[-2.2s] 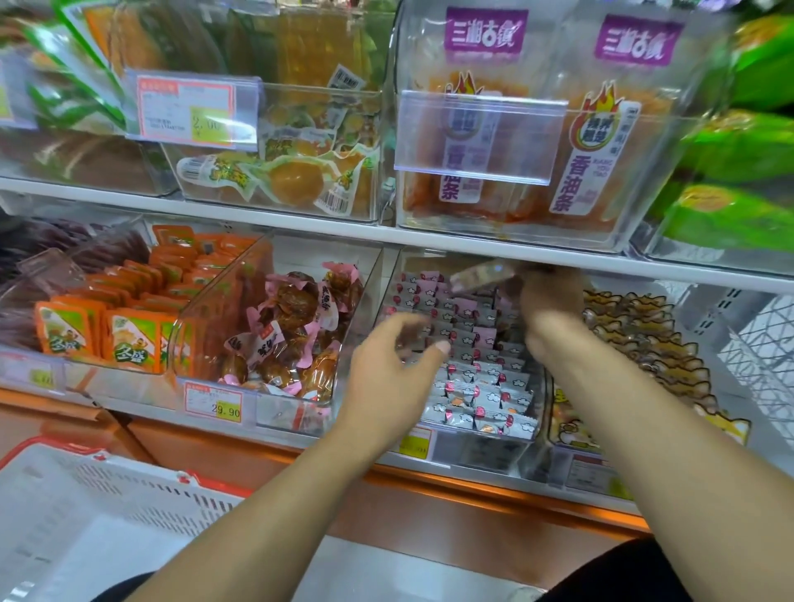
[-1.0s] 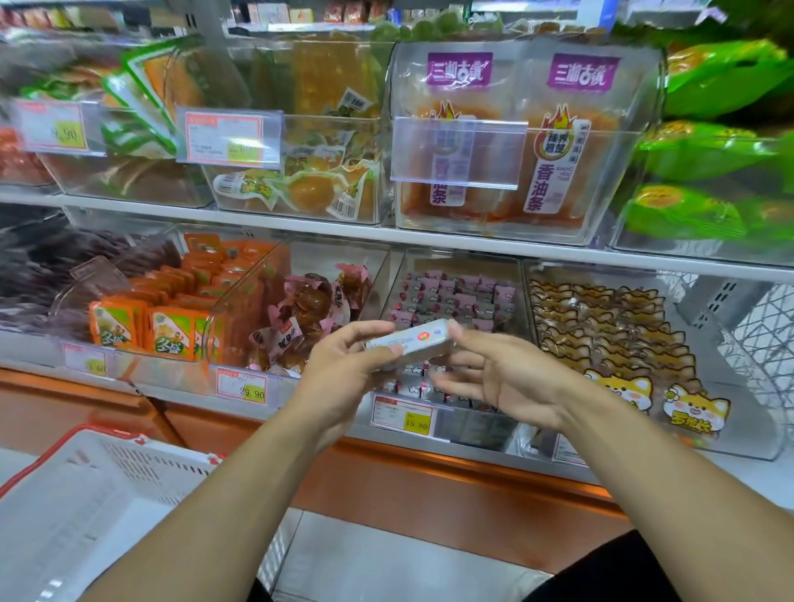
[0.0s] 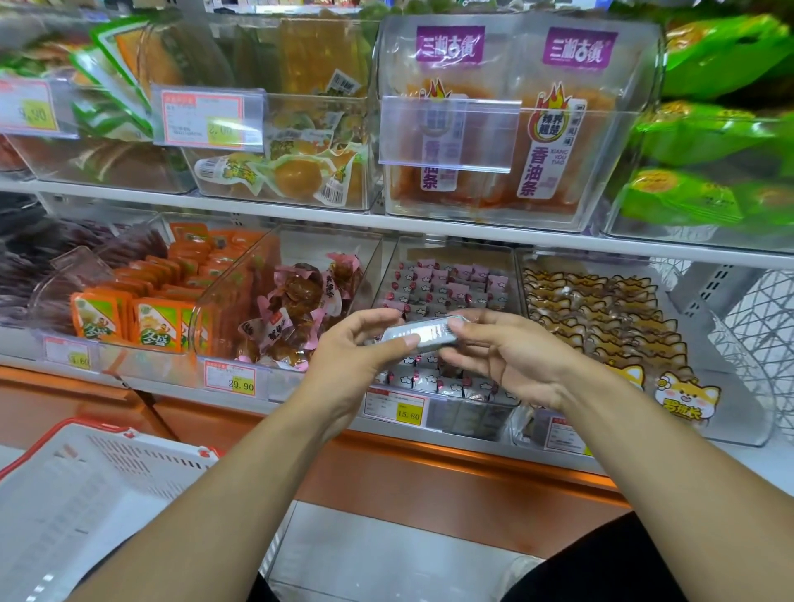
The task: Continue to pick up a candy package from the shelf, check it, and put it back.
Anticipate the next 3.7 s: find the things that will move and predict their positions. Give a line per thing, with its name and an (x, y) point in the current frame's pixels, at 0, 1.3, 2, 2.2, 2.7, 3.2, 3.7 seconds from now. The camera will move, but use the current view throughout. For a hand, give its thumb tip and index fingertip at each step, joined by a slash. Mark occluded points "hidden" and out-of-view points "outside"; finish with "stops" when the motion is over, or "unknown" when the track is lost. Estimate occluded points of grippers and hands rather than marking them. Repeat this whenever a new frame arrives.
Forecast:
grey candy package: (422, 334) (488, 259) hidden hidden hidden hidden hidden
pink candy package: hidden hidden hidden hidden (470, 287) (416, 350) (418, 358)
left hand: (414, 339)/(401, 317) (458, 347)/(446, 322) (467, 346)/(452, 322) (464, 348)/(451, 323) (437, 322)/(423, 301) (391, 345)/(399, 339) (388, 336)/(401, 347)
right hand: (451, 325)/(442, 323) (489, 263)/(500, 267) (501, 268)/(490, 262) (498, 263)/(491, 262) (523, 292)/(521, 278) (454, 333)/(443, 343) (441, 376)/(434, 350)

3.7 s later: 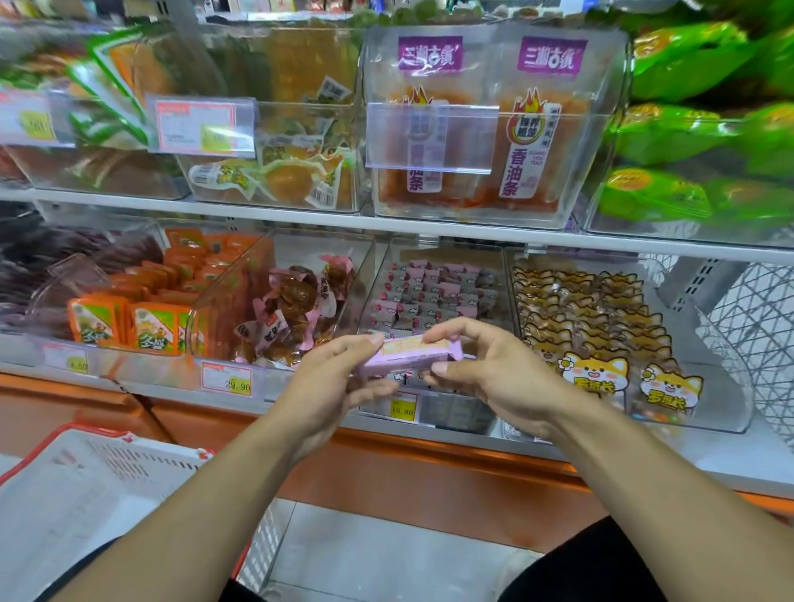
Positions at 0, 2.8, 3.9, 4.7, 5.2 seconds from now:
grey candy package: hidden (477, 256) (394, 342) (400, 344) (404, 331)
left hand: (379, 333)/(392, 344) (432, 318)/(418, 292) (358, 336)/(372, 338) (365, 331)/(378, 343) (378, 354)/(374, 326)
right hand: (431, 371)/(424, 346) (504, 256)/(501, 249) (410, 351)/(404, 328) (415, 350)/(414, 314) (426, 326)/(431, 315)

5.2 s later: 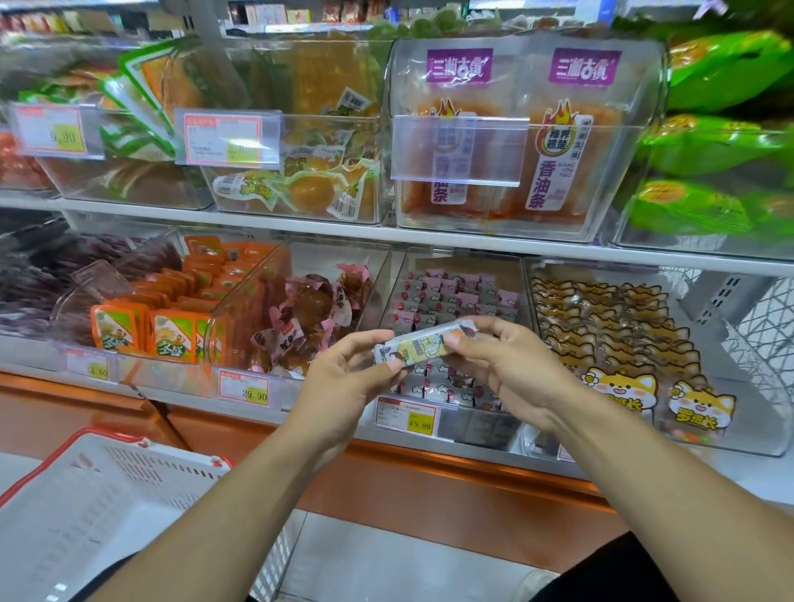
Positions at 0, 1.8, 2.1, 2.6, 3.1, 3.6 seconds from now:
pink candy package: hidden (490, 259) (422, 336) (408, 357) (410, 359) (417, 359)
left hand: (398, 367)/(394, 338) (440, 336)/(434, 308) (387, 322)/(395, 335) (391, 363)/(382, 342) (391, 371)/(390, 349) (400, 373)/(388, 343)
right hand: (447, 339)/(452, 327) (514, 270)/(496, 261) (466, 335)/(451, 331) (436, 350)/(427, 355) (437, 357)/(434, 333) (447, 354)/(434, 356)

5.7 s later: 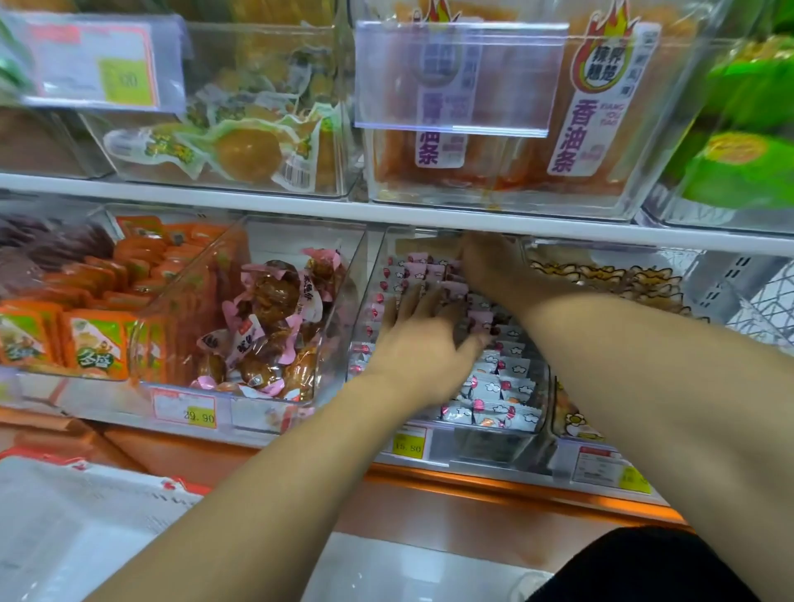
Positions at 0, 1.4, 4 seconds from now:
left hand: (485, 328)/(463, 303) (351, 336)/(381, 351) (382, 321)/(366, 305)
right hand: (468, 254)/(461, 259) (426, 389)/(424, 344) (468, 281)/(450, 279)

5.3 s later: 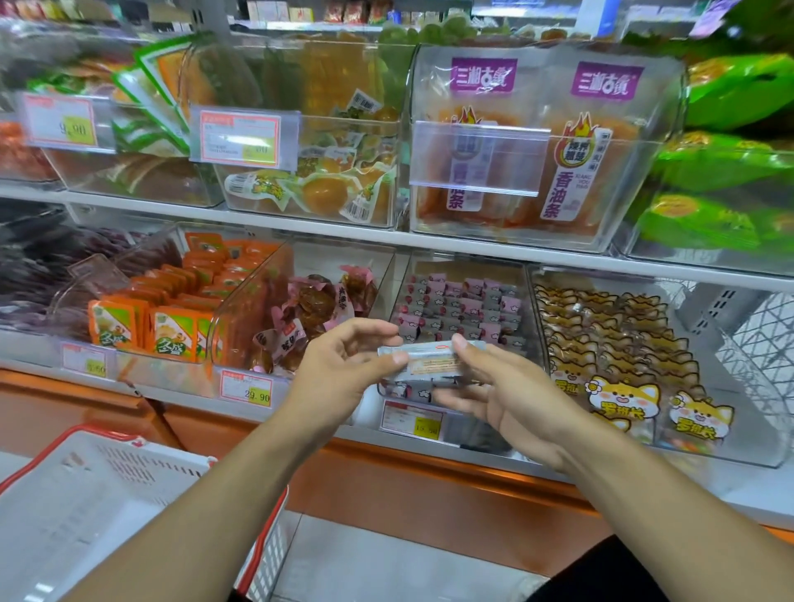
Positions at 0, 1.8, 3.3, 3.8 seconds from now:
left hand: (403, 361)/(396, 334) (463, 362)/(442, 319) (393, 332)/(411, 347) (415, 371)/(410, 341)
right hand: (450, 344)/(438, 352) (451, 278)/(449, 281) (446, 379)/(449, 346) (465, 348)/(450, 349)

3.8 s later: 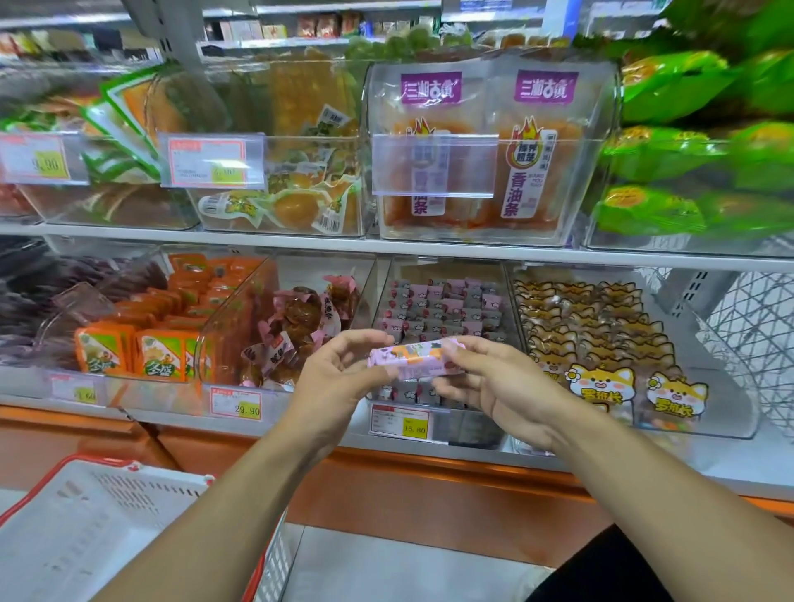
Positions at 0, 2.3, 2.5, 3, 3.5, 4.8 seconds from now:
grey candy package: hidden (411, 262) (403, 304) (402, 364) (405, 369) (410, 353)
left hand: (397, 373)/(390, 344) (413, 339)/(411, 326) (354, 330)/(349, 326) (362, 356)/(363, 350) (369, 354)/(383, 361) (388, 369)/(389, 339)
right hand: (442, 346)/(430, 349) (439, 265)/(425, 277) (442, 310)/(433, 302) (429, 344)/(424, 358) (421, 389)/(417, 358) (430, 343)/(421, 345)

